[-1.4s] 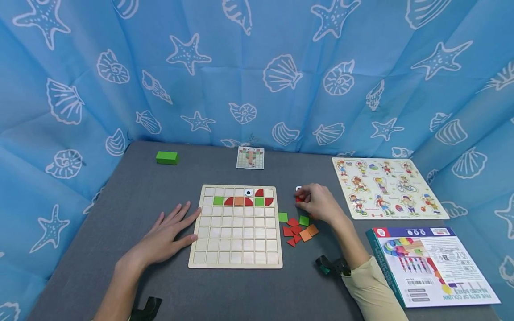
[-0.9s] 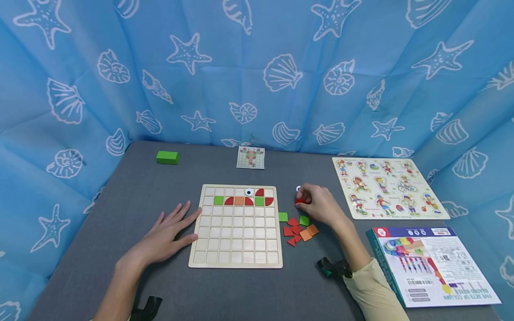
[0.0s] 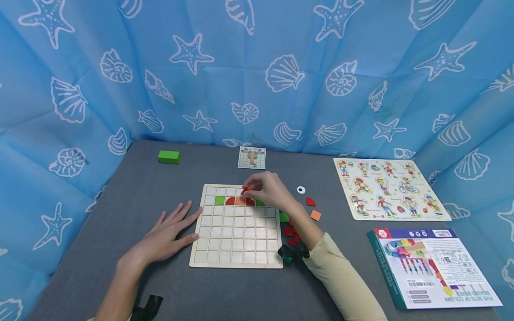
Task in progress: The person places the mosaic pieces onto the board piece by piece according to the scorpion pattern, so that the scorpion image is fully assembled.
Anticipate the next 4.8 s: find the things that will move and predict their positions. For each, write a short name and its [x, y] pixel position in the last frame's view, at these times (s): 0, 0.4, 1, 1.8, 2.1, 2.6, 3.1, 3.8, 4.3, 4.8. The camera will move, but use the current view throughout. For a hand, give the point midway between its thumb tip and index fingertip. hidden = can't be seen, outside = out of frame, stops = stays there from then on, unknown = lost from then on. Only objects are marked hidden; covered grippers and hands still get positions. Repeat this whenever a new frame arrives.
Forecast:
red quarter-circle tile: [245, 190] [225, 191] [219, 191] stops
red quarter-circle tile: [311, 202] [311, 202] [311, 202] [311, 202] [311, 202] [310, 201] [305, 199] [266, 199] [236, 196] [218, 192]
right hand: [248, 192] [229, 188] [223, 191] [257, 198] [287, 201] [315, 202] [310, 202] [269, 203] [238, 197] [220, 194]

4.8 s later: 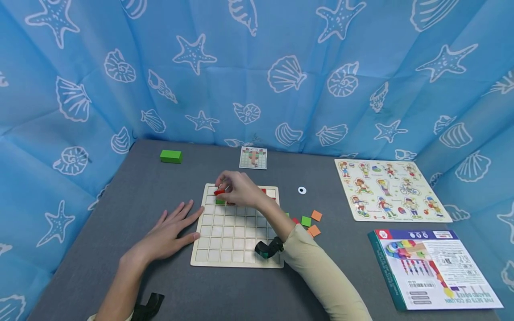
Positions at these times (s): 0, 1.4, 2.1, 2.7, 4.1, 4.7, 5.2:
red quarter-circle tile: [219, 192] [211, 198] stops
green square tile: [285, 218] [285, 218] [285, 218] [285, 218] [265, 210] [233, 209] [230, 210]
right hand: [221, 193] [213, 200] [215, 202] [257, 205] [271, 211] [238, 212] [236, 211]

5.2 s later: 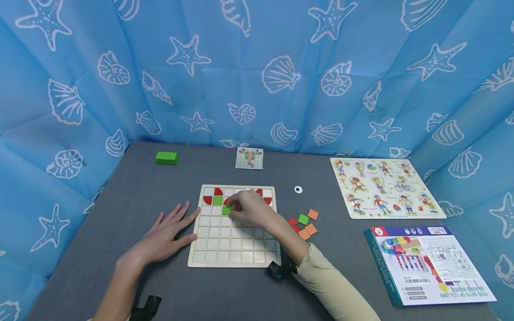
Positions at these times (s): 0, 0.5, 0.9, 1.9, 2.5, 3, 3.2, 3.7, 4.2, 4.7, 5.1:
green square tile: [303, 218] [303, 218] [301, 217] [296, 212] [256, 211] [248, 210] stops
right hand: [233, 211] [244, 219] [278, 221] [299, 211] [262, 213] [254, 212] [254, 211] [261, 210] [293, 191] [302, 190] [293, 190]

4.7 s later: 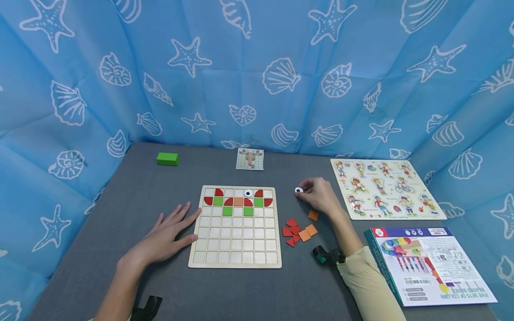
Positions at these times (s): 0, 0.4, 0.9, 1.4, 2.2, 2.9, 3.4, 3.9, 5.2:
round white eye piece: [299, 191] [291, 190] [258, 187] [231, 191] stops
red quarter-circle tile: [292, 222] [292, 222] [292, 222] [292, 222] [292, 222] [292, 222] [291, 223] [289, 222] [248, 222]
right hand: [303, 191] [293, 191] [261, 189] [236, 189] [232, 192] [270, 203] [294, 221] [296, 221] [254, 220]

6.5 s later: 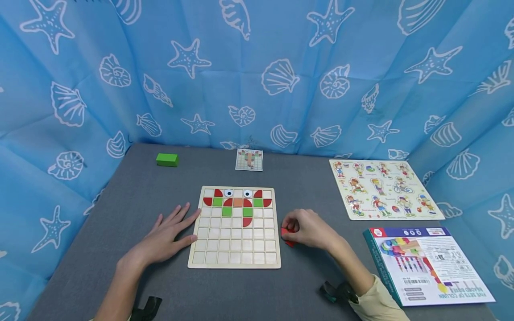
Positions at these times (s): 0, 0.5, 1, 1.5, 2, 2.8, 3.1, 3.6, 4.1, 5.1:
red quarter-circle tile: [285, 233] [280, 229] [256, 219] [229, 221] stops
orange square tile: [312, 216] [312, 216] [312, 216] [312, 216] [312, 216] [312, 216] [312, 216] [312, 215] [312, 214] [261, 212]
right hand: [288, 234] [283, 232] [258, 222] [232, 220] [230, 219] [239, 223] [260, 222] [304, 214] [314, 216] [267, 214]

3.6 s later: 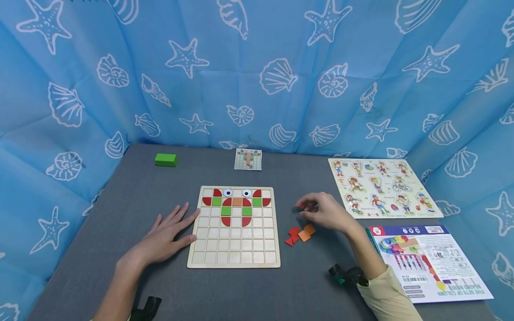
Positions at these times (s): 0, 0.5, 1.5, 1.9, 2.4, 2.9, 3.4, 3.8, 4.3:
orange square tile: [311, 214] [311, 213] [260, 212] [239, 210] stops
right hand: [303, 213] [313, 215] [266, 214] [245, 213] [242, 212] [256, 215] [298, 225] [313, 231] [308, 221]

